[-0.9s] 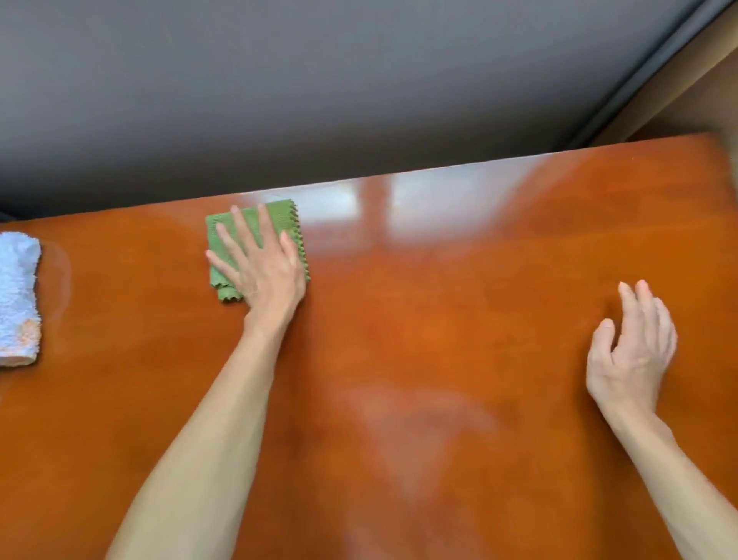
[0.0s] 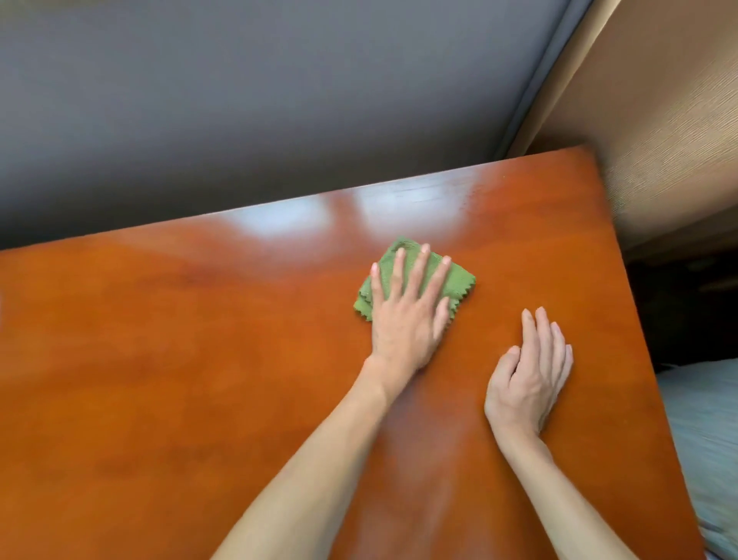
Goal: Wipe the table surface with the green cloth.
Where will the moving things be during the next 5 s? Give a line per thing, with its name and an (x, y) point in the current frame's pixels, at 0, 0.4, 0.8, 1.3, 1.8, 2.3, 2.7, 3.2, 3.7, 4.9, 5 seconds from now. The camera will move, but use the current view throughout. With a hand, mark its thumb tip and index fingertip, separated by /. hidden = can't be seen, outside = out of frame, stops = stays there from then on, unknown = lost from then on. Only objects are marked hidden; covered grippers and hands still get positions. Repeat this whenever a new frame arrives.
green cloth: (413, 286) (258, 268) (555, 192) (495, 235) (530, 266) (530, 449) (610, 257) (474, 329) (561, 286) (341, 539) outside
left hand: (439, 300)/(436, 263) (265, 253)/(236, 235) (569, 207)/(559, 168) (488, 257)/(485, 224) (530, 288)/(532, 252) (543, 472)/(542, 421) (620, 270)/(611, 233) (465, 329)/(444, 293) (566, 300)/(570, 262) (381, 548)/(378, 481) (320, 506)/(314, 465)
right hand: (519, 347)/(527, 315) (587, 336)/(593, 303) (592, 338)/(593, 306) (604, 340)/(595, 317) (632, 347)/(624, 319) (690, 371)/(674, 353) (678, 369)/(673, 349) (597, 352)/(617, 322) (611, 350)/(620, 321) (487, 468)/(485, 422) (454, 478)/(448, 440)

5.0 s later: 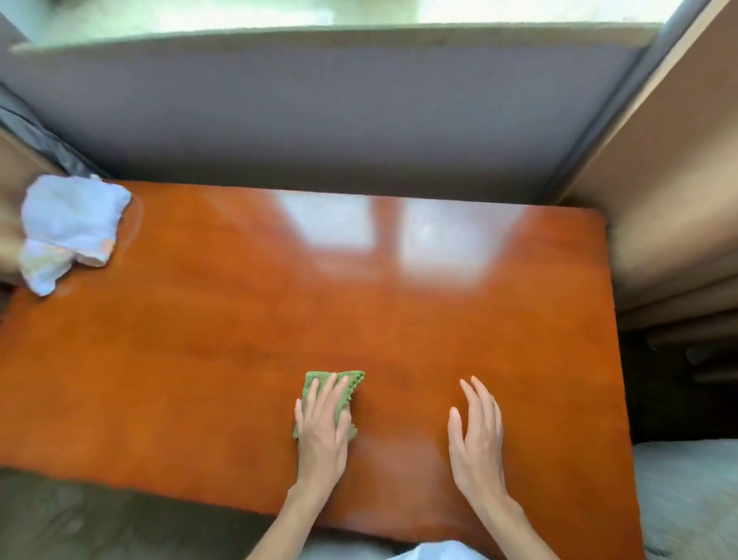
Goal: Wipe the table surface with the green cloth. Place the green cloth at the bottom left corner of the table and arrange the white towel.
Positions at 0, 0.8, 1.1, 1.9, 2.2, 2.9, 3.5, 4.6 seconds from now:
green cloth: (327, 404) (77, 487) (48, 496) outside outside outside stops
white towel: (72, 227) (72, 227) (72, 227) (72, 227) (72, 227) (73, 222) (63, 209) (83, 216)
left hand: (350, 406)/(351, 379) (155, 461)/(156, 436) (105, 503)/(111, 489) (15, 319)/(13, 310) (22, 321)/outside (32, 260)/(18, 260) (52, 238)/(43, 239) (55, 225)/(54, 215)
right hand: (455, 406)/(455, 384) (184, 440)/(192, 404) (179, 471)/(166, 435) (137, 396)/(145, 389) (118, 367)/(116, 360) (79, 247)/(79, 237) (42, 238)/(40, 230) (93, 251)/(87, 210)

